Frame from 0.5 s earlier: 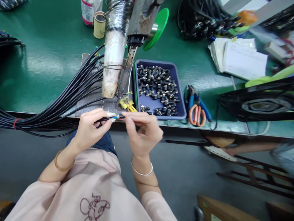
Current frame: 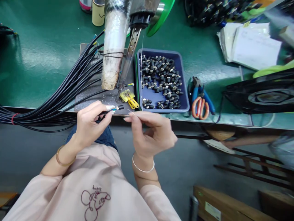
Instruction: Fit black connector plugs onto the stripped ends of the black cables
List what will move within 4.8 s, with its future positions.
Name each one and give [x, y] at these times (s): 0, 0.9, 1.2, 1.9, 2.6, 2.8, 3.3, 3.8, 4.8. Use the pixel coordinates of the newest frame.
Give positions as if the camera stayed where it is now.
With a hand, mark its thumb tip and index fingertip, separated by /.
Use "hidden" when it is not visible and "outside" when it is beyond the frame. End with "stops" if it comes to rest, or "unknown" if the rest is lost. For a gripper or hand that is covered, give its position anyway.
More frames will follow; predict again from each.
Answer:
black cable with stripped end: [104, 114] [105, 109] [105, 108] [105, 110] [105, 108] [105, 109] [107, 119] [112, 129] [98, 134]
black connector plug: [120, 107] [119, 102] [120, 100] [120, 102] [119, 101] [119, 101] [126, 116] [131, 130] [113, 125]
thin silver solder wire: [142, 80] [140, 70] [140, 68] [138, 67] [136, 68] [135, 69] [142, 75] [143, 88] [144, 92]
left hand: [111, 111]/[113, 113] [111, 105]/[114, 106] [112, 104]/[115, 104] [112, 106]/[116, 105] [108, 107]/[117, 104] [107, 108]/[116, 105] [115, 118]/[116, 117] [121, 131]/[114, 137] [112, 134]/[108, 133]
right hand: [130, 117]/[131, 118] [122, 109]/[121, 115] [122, 107]/[121, 112] [121, 108]/[122, 114] [121, 107]/[120, 111] [120, 110]/[120, 115] [141, 111]/[135, 111] [131, 131]/[126, 129] [125, 128]/[119, 120]

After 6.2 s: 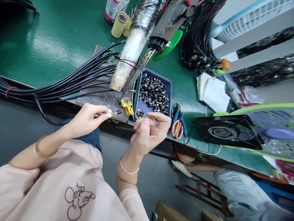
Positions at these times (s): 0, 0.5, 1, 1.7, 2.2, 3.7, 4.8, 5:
black cable with stripped end: [100, 114] [101, 109] [102, 107] [105, 100] [105, 99] [104, 113] [99, 118] [101, 119]
black connector plug: [118, 112] [119, 109] [119, 106] [123, 100] [122, 100] [121, 114] [116, 112] [116, 113]
thin silver solder wire: [137, 97] [139, 88] [140, 87] [139, 80] [139, 82] [131, 89] [137, 91] [137, 91]
left hand: [110, 115]/[109, 121] [111, 110]/[109, 115] [111, 107]/[106, 115] [115, 101]/[108, 110] [115, 101]/[108, 110] [111, 113]/[112, 116] [107, 118]/[109, 120] [107, 118]/[111, 119]
right hand: [143, 116]/[143, 114] [119, 114]/[118, 117] [119, 110]/[118, 112] [122, 107]/[121, 111] [121, 109]/[121, 113] [123, 112]/[122, 115] [112, 119]/[112, 120] [113, 119]/[111, 122]

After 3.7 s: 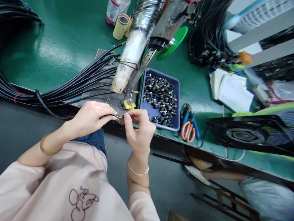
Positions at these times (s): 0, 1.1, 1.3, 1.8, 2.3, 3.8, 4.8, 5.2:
black cable with stripped end: [107, 116] [101, 121] [103, 121] [101, 119] [104, 116] [103, 118] [108, 105] [108, 104]
black connector plug: [123, 117] [118, 115] [118, 116] [118, 116] [121, 112] [119, 118] [124, 103] [124, 103]
thin silver solder wire: [133, 91] [140, 93] [139, 93] [139, 101] [139, 88] [142, 93] [146, 80] [145, 80]
left hand: [113, 116]/[114, 119] [109, 120]/[111, 123] [109, 121]/[114, 121] [113, 121]/[112, 124] [116, 116]/[114, 119] [115, 120]/[109, 125] [121, 105]/[114, 111] [121, 105]/[115, 111]
right hand: [125, 115]/[124, 118] [115, 122]/[115, 123] [115, 122]/[114, 124] [147, 129]/[150, 123] [120, 118]/[119, 120] [137, 120]/[138, 121] [124, 111]/[123, 114] [124, 110]/[122, 112]

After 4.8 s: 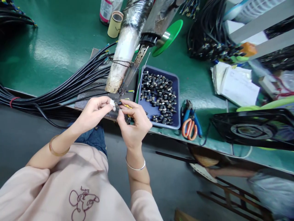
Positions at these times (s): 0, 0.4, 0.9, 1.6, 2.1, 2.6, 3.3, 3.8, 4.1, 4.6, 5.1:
black cable with stripped end: [103, 106] [103, 105] [103, 104] [103, 104] [102, 107] [102, 108] [103, 106] [102, 110] [102, 108] [102, 108] [102, 122]
black connector plug: [119, 104] [120, 103] [120, 103] [120, 103] [119, 105] [118, 103] [119, 103] [117, 107] [117, 105] [118, 106] [116, 121]
left hand: [116, 106]/[110, 112] [116, 105]/[110, 112] [118, 106]/[109, 111] [118, 106]/[112, 111] [117, 108]/[110, 113] [112, 107]/[111, 112] [112, 106]/[114, 107] [109, 110]/[110, 114] [110, 108]/[109, 113] [109, 108]/[110, 113] [109, 123]/[108, 128]

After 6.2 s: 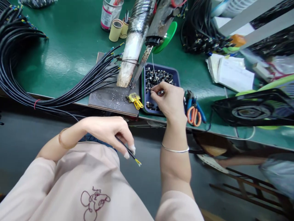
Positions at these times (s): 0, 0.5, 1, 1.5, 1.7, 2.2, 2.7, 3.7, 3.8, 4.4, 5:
black cable with stripped end: [129, 151] [98, 101] [116, 107] [115, 113] [117, 114] [118, 117] [114, 112] [115, 103] stops
black connector plug: [161, 93] [159, 96] [141, 105] [131, 107] [133, 109] [133, 112] [131, 109] [130, 99] stops
thin silver solder wire: [154, 69] [154, 72] [146, 81] [141, 83] [142, 85] [143, 86] [143, 84] [141, 81] stops
left hand: [127, 159]/[134, 160] [107, 100]/[102, 102] [128, 106]/[123, 112] [126, 111]/[128, 113] [125, 111]/[129, 112] [127, 114]/[126, 120] [125, 111]/[122, 114] [126, 101]/[123, 105] [127, 101]/[123, 103] [127, 101]/[124, 103] [128, 100]/[126, 101]
right hand: [152, 93]/[152, 95] [156, 95]/[159, 98] [139, 110]/[141, 109] [131, 108]/[129, 108] [131, 110]/[129, 110] [132, 113]/[130, 117] [132, 115]/[133, 115] [131, 103]/[130, 106] stops

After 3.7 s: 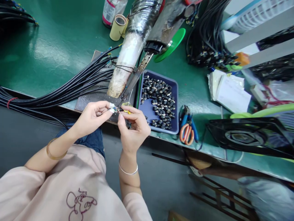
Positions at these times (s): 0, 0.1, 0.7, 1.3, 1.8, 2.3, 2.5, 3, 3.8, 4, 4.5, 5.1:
black cable with stripped end: [103, 112] [103, 112] [103, 111] [103, 110] [103, 113] [101, 119] [101, 120] [102, 123] [101, 120] [99, 119] [101, 122] [103, 116]
black connector plug: [120, 110] [121, 109] [120, 109] [121, 109] [121, 111] [120, 118] [120, 119] [113, 122] [115, 121] [114, 119] [119, 123] [120, 114]
thin silver solder wire: [135, 92] [135, 92] [135, 92] [133, 91] [134, 92] [132, 94] [132, 96] [128, 100] [131, 99] [131, 99] [139, 102] [135, 93]
left hand: [115, 112]/[111, 115] [116, 112]/[112, 114] [115, 112]/[113, 113] [116, 112]/[115, 112] [116, 115]/[114, 115] [113, 120]/[110, 126] [112, 122]/[110, 126] [111, 124]/[107, 131] [111, 122]/[109, 127] [112, 120]/[108, 125] [112, 123]/[110, 125] [114, 118]/[111, 120]
right hand: [120, 114]/[119, 118] [120, 114]/[119, 117] [119, 114]/[118, 117] [120, 114]/[119, 116] [120, 118]/[120, 120] [125, 119]/[123, 116] [122, 121]/[119, 116] [112, 124]/[107, 119] [116, 123]/[111, 116] [116, 124]/[111, 119] [145, 135]/[153, 127] [119, 118]/[120, 122]

